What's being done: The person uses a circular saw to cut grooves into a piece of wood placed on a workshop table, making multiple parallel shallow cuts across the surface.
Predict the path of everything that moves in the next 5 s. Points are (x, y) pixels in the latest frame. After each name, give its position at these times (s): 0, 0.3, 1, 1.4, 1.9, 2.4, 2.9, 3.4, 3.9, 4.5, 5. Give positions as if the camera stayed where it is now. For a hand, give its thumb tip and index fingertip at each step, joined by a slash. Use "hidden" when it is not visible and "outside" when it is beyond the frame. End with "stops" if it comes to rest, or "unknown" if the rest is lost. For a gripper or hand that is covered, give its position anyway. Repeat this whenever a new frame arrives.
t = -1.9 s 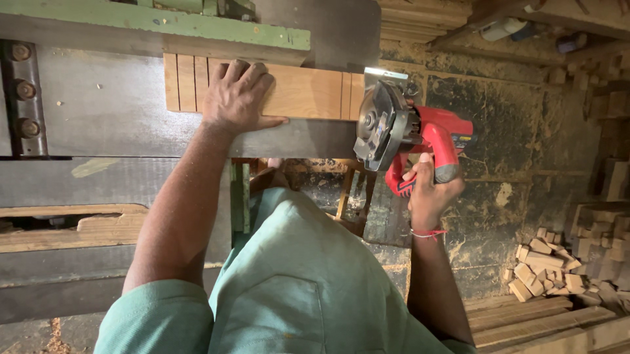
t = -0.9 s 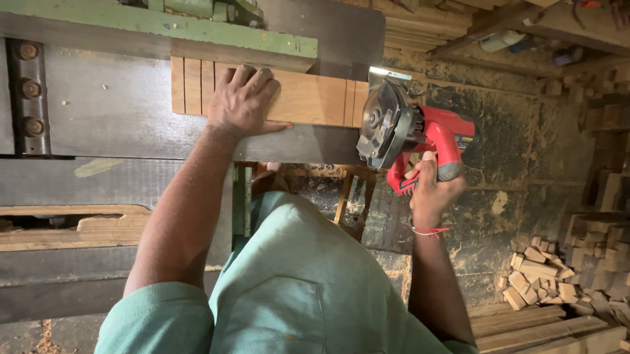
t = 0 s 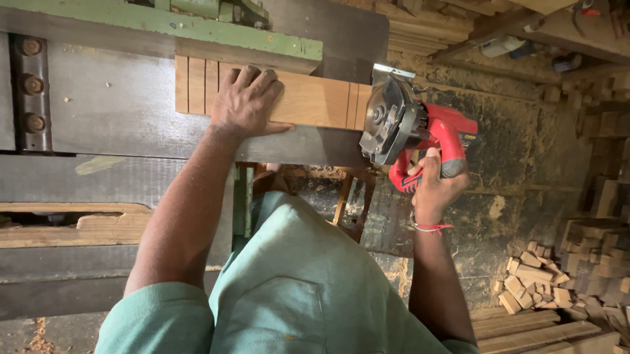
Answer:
red circular saw: (414, 129) (415, 128) (415, 123) (414, 121) (414, 118) (415, 117) (415, 116) (415, 113) (415, 108) (417, 98) (445, 78)
right hand: (433, 148)/(436, 142) (434, 147)/(437, 139) (433, 144)/(438, 138) (432, 141)/(438, 136) (433, 138)/(437, 129) (434, 137)/(435, 129) (435, 135)/(437, 130) (435, 132)/(436, 125) (435, 127)/(444, 111) (439, 116)/(442, 107) (480, 84)/(478, 82)

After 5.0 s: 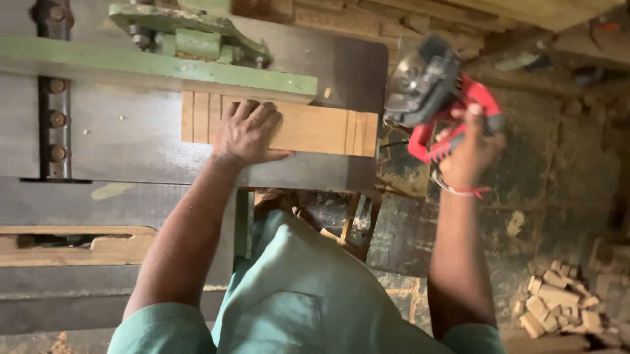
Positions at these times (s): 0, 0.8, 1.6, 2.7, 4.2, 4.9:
red circular saw: (440, 98) hidden (446, 284) (390, 188) (381, 185) (379, 181)
short grooved wooden plank: (280, 126) (288, 132) (280, 128) (269, 121) (265, 128) (265, 128)
left hand: (287, 157)/(276, 115) (339, 171)/(343, 117) (305, 162)/(299, 121) (283, 152)/(270, 111) (284, 156)/(267, 117) (285, 157)/(267, 116)
right hand: (474, 104)/(473, 101) (453, 306)/(438, 303) (490, 285)/(470, 283) (402, 216)/(403, 211) (393, 209)/(396, 208) (391, 203)/(396, 193)

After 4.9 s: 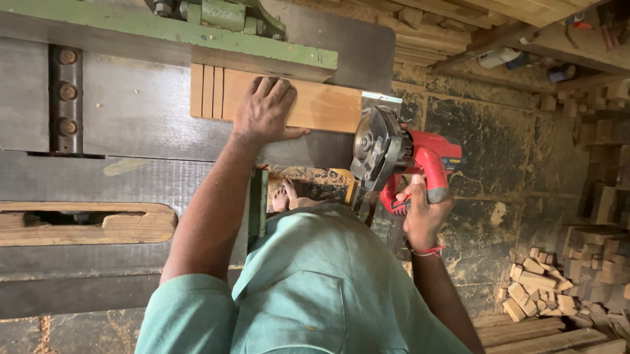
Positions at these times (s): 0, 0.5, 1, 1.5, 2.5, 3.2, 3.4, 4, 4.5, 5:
red circular saw: (403, 155) (402, 152) (402, 150) (401, 148) (401, 141) (400, 135) (400, 134) (400, 129) (400, 126) (400, 122)
right hand: (415, 176)/(418, 167) (416, 173)/(415, 170) (415, 172)/(417, 169) (416, 170)/(417, 167) (420, 161)/(423, 148) (420, 154)/(422, 142) (420, 153)/(425, 140) (421, 148)/(423, 137) (422, 143)/(423, 133) (423, 138)/(423, 130)

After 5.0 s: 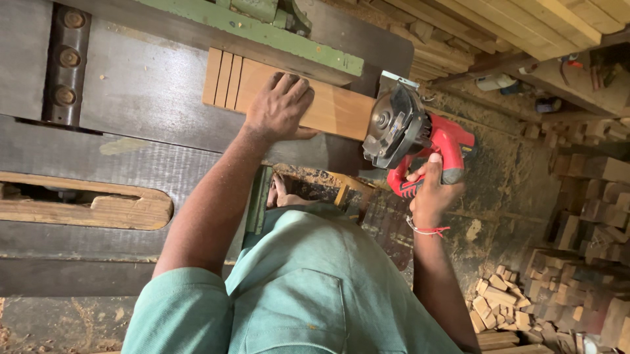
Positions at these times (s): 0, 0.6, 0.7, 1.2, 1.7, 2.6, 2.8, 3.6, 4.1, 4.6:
red circular saw: (414, 136) (415, 133) (415, 133) (415, 130) (417, 125) (438, 133) (421, 167) (413, 168) (416, 157) (418, 146)
right hand: (436, 155)/(436, 147) (437, 152)/(439, 144) (437, 151)/(439, 143) (437, 149)/(440, 137) (438, 143)/(440, 132) (466, 149)/(463, 143) (443, 187)/(444, 180) (425, 192)/(426, 187) (429, 178)/(429, 175) (431, 167)/(434, 164)

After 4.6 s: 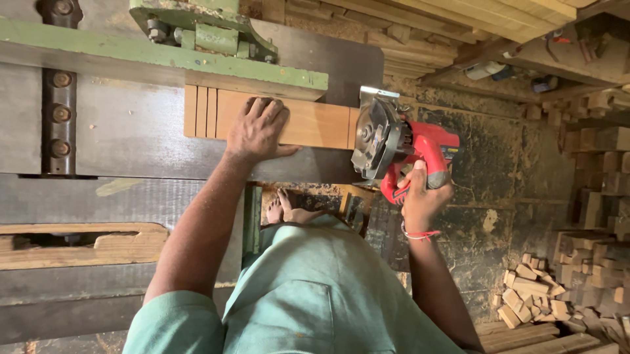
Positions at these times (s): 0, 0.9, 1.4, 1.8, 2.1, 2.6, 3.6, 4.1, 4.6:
red circular saw: (402, 145) (403, 129) (401, 110) (415, 115) (405, 180) (404, 173) (421, 86) (439, 212) (427, 239)
left hand: (297, 150)/(282, 110) (296, 150)/(282, 109) (295, 150)/(282, 111) (294, 148)/(281, 109) (295, 147)/(283, 109) (294, 148)/(281, 110) (292, 149)/(280, 109) (288, 150)/(278, 111) (239, 116)/(192, 84)
right hand: (417, 162)/(421, 160) (421, 145)/(423, 139) (422, 123)/(427, 113) (444, 127)/(446, 118) (425, 202)/(430, 190) (416, 197)/(418, 192) (439, 85)/(441, 80) (477, 211)/(458, 217) (456, 248)/(447, 238)

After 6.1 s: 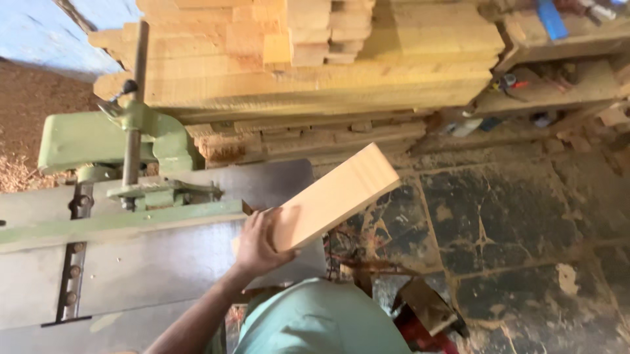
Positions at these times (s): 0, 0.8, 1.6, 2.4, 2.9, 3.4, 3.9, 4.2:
short grooved wooden plank: (320, 202) outside hidden outside hidden hidden hidden hidden
short grooved wooden plank: hidden outside outside outside outside (273, 255) (272, 248) (270, 239)
left hand: (296, 252)/(275, 206) (334, 157)/(324, 111) (253, 171)/(245, 157) (256, 173)/(250, 160) (260, 186)/(243, 157) (289, 286)/(300, 228) (292, 271)/(294, 227) (287, 259)/(289, 226)
right hand: (429, 308)/(442, 311) (403, 79)/(446, 37) outside outside (403, 31)/(440, 3) (428, 259)/(421, 237) (490, 345)/(476, 348) (452, 305)/(446, 302)

